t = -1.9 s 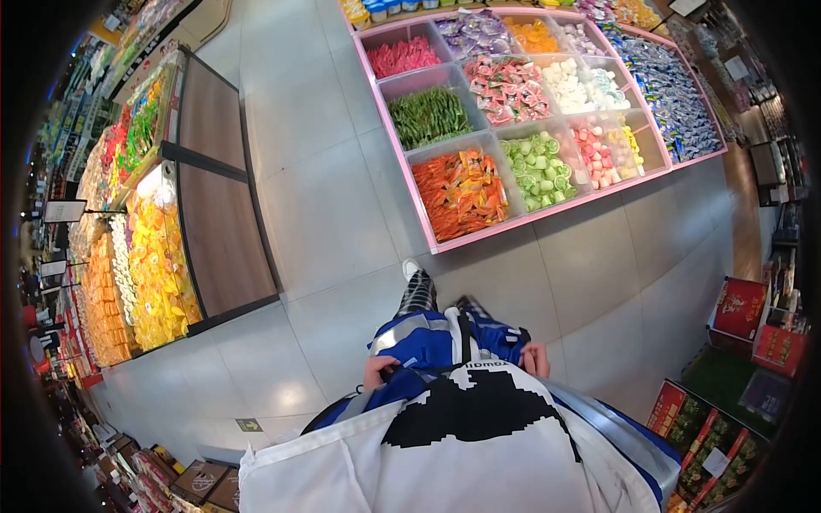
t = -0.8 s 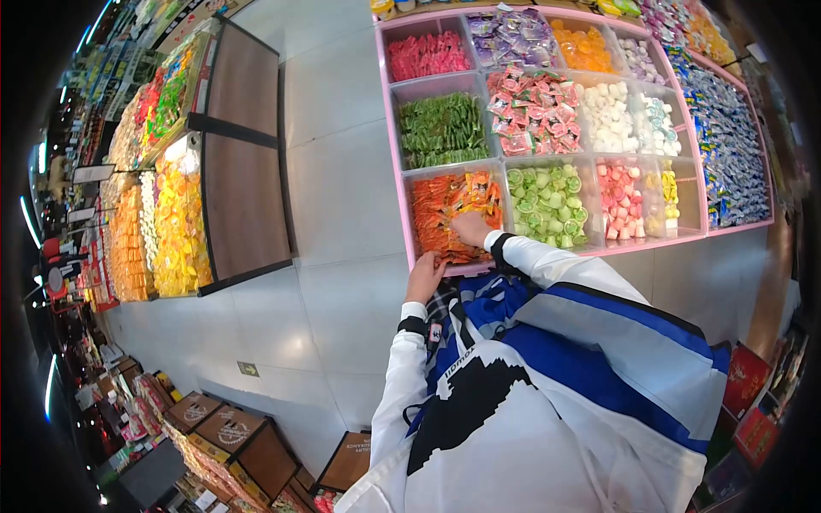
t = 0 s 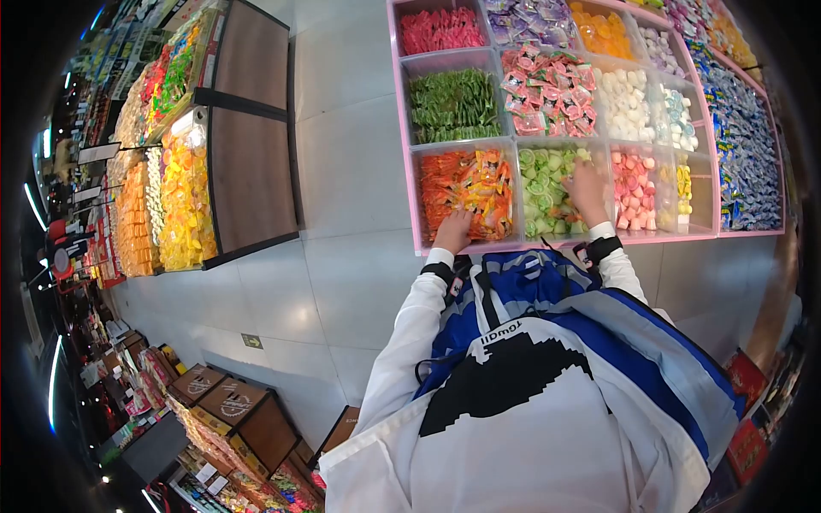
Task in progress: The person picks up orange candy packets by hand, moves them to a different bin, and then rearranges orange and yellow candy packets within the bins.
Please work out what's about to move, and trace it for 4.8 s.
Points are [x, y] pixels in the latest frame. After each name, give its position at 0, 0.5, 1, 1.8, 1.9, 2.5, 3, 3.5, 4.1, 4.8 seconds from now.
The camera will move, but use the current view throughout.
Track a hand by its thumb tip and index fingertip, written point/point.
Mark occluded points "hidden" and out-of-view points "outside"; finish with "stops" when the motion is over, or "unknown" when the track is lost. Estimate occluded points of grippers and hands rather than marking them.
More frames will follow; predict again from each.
handful of orange and yellow candy packets: [572, 195] [568, 178] [568, 178] hidden hidden hidden hidden hidden hidden hidden
handful of orange and yellow candy packets: hidden [476, 167] [469, 170] [573, 177] [577, 183] [569, 172] hidden hidden hidden hidden
handful of orange and yellow candy packets: hidden hidden hidden hidden hidden [487, 174] [473, 186] [481, 177] [574, 170] [579, 157]
left hand: [466, 239]/[471, 212] [474, 227]/[475, 208] [460, 231]/[457, 221] [541, 196]/[536, 180] [551, 198]/[549, 181] [425, 224]/[419, 217] [439, 259]/[427, 250] [457, 240]/[447, 230] [461, 239]/[452, 227] [455, 246]/[452, 237]
right hand: [565, 183]/[573, 164] [475, 177]/[465, 167] [469, 179]/[463, 176] [566, 192]/[579, 174] [571, 202]/[584, 183] [482, 202]/[482, 185] [472, 221]/[463, 179] [475, 199]/[471, 182] [572, 184]/[586, 161] [487, 179]/[478, 161]

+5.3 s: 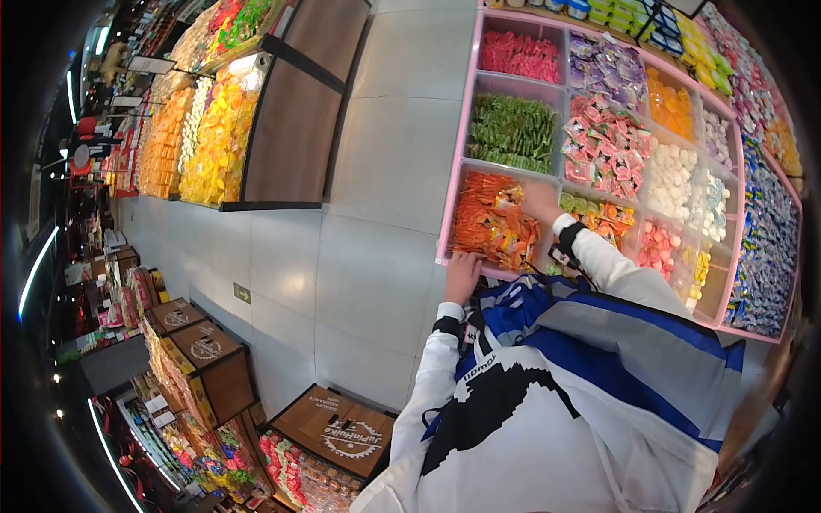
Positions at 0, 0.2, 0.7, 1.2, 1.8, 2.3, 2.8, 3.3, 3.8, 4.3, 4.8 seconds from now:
handful of orange and yellow candy packets: [520, 196] [544, 205] [589, 244] hidden hidden hidden hidden hidden hidden hidden hidden
handful of orange and yellow candy packets: hidden hidden hidden [517, 207] [513, 210] [516, 207] [601, 228] hidden hidden hidden hidden
handful of orange and yellow candy packets: hidden hidden hidden hidden hidden hidden hidden hidden [505, 236] [525, 216] [595, 228]
left hand: [481, 263]/[480, 257] [483, 259]/[479, 254] [474, 252]/[473, 243] [477, 261]/[474, 250] [477, 263]/[477, 256] [477, 259]/[474, 256] [479, 257]/[476, 249] [475, 257]/[473, 251] [474, 259]/[474, 254] [475, 259]/[474, 254] [472, 257]/[469, 244]
right hand: [524, 205]/[527, 190] [555, 220]/[565, 194] [592, 242]/[606, 213] [509, 233]/[522, 188] [512, 232]/[520, 217] [523, 226]/[529, 213] [592, 240]/[610, 217] [507, 247]/[505, 198] [517, 259]/[508, 233] [527, 233]/[531, 214] [597, 251]/[607, 209]

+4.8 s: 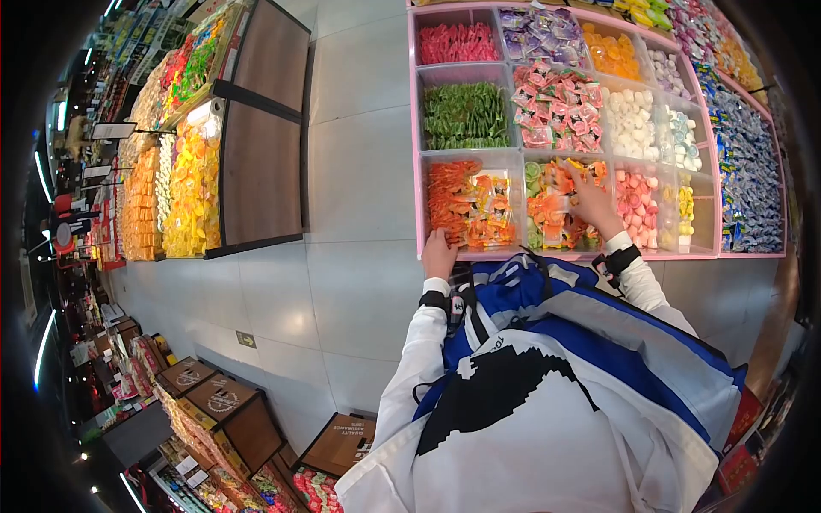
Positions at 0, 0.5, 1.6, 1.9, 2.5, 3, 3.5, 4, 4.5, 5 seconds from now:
handful of orange and yellow candy packets: hidden [478, 184] [482, 199] [560, 185] hidden hidden hidden hidden hidden hidden
handful of orange and yellow candy packets: hidden hidden hidden hidden [475, 191] [490, 210] [574, 176] hidden hidden hidden
handful of orange and yellow candy packets: hidden hidden hidden hidden hidden hidden [499, 228] [490, 226] [508, 207] [571, 219]
left hand: [452, 245]/[447, 233] [452, 244]/[449, 234] [450, 245]/[448, 232] [451, 242]/[450, 229] [450, 244]/[449, 229] [451, 243]/[450, 231] [451, 244]/[451, 231] [453, 241]/[452, 230] [478, 242]/[479, 232] [484, 235]/[482, 234]
right hand: [573, 208]/[572, 165] [482, 219]/[476, 178] [488, 216]/[499, 202] [555, 200]/[567, 182] [469, 219]/[474, 181] [490, 207]/[491, 203] [570, 183]/[581, 165] [488, 222]/[490, 212] [504, 214]/[513, 198] [555, 232]/[567, 221]

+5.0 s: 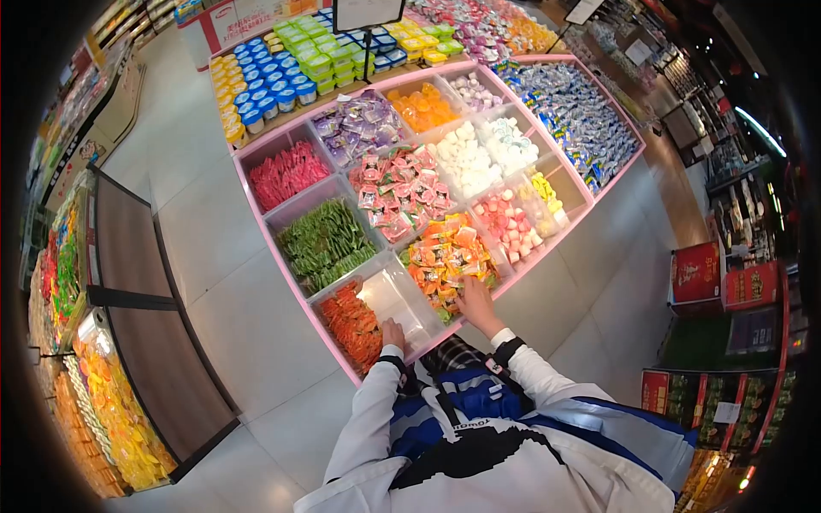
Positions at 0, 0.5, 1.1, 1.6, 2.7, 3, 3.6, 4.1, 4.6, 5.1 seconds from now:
orange candy packet: hidden [399, 321] [389, 353] [389, 353] [389, 353] [389, 353] [389, 353] hidden hidden hidden
left hand: [398, 335]/[395, 335] [400, 323]/[394, 321] [367, 352]/[362, 345] [349, 358]/[350, 348] [377, 358]/[374, 356] [374, 358]/[374, 355] [377, 354]/[376, 352] [371, 350]/[370, 349] [371, 352]/[372, 352] [372, 347]/[372, 346]
right hand: [458, 297]/[462, 281] [435, 309]/[437, 298] [419, 314]/[415, 307] [392, 350]/[392, 344] [380, 334]/[378, 330] [387, 318]/[388, 321] [388, 330]/[385, 328] [381, 339]/[378, 337] [377, 335]/[373, 330] [385, 339]/[377, 335]

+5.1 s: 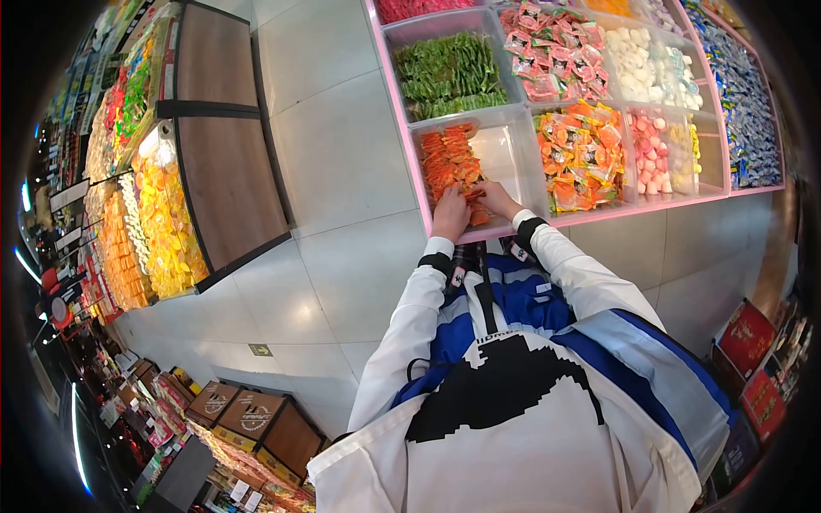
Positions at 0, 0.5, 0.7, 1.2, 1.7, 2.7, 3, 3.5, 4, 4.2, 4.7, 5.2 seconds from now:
stack of red-orange candy packets: [471, 194] [474, 187] [473, 178] [467, 174] [461, 175] [461, 170] [462, 169] hidden hidden hidden hidden hidden
orange and yellow candy packet: hidden hidden hidden hidden hidden hidden hidden [478, 140] [478, 140] [495, 140] [483, 145] [471, 150]
left hand: [462, 203]/[462, 201] [469, 202]/[465, 199] [472, 201]/[467, 199] [463, 197]/[459, 187] [464, 204]/[458, 189] [446, 180]/[445, 170] [447, 176]/[443, 171] [464, 174]/[469, 159] [472, 176]/[472, 170] [467, 179]/[471, 173] [464, 179]/[467, 166] [460, 178]/[459, 175]
right hand: [477, 200]/[471, 192] [481, 194]/[480, 182] [478, 184]/[481, 172] [466, 181]/[469, 170] [462, 181]/[472, 160] [463, 186]/[472, 154] [465, 186]/[472, 164] [481, 155]/[484, 140] [469, 142]/[479, 130] [487, 146]/[491, 141] [473, 188]/[469, 179] [473, 159]/[473, 152]

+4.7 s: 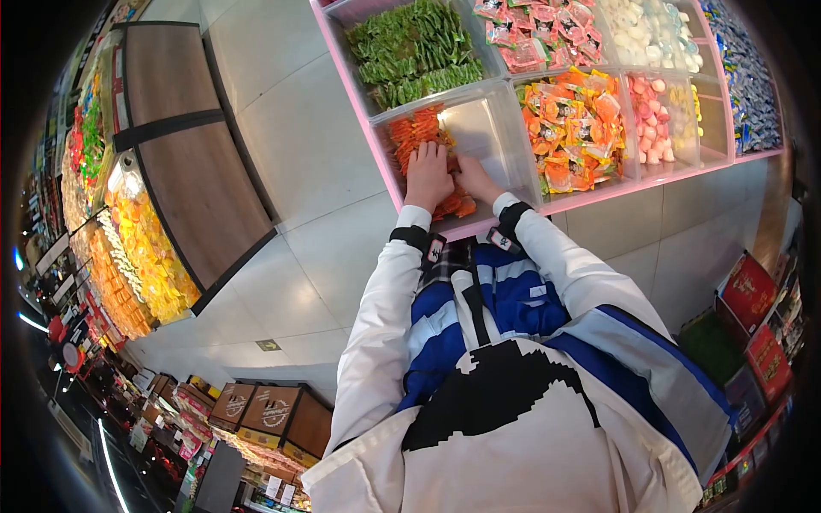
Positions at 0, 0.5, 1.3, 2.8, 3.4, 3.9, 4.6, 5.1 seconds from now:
left hand: [442, 167]/[444, 153] [438, 166]/[436, 162] [440, 164]/[435, 150] [448, 174]/[432, 154] [436, 159]/[431, 152] [436, 158]/[430, 147] [431, 145]/[426, 148] [437, 156]/[431, 155]
right hand: [455, 172]/[449, 163] [451, 140]/[450, 132] [482, 152]/[490, 145] [450, 157]/[451, 140] [452, 140]/[445, 133] [458, 141]/[454, 133] [446, 140]/[438, 129] [456, 146]/[446, 139]

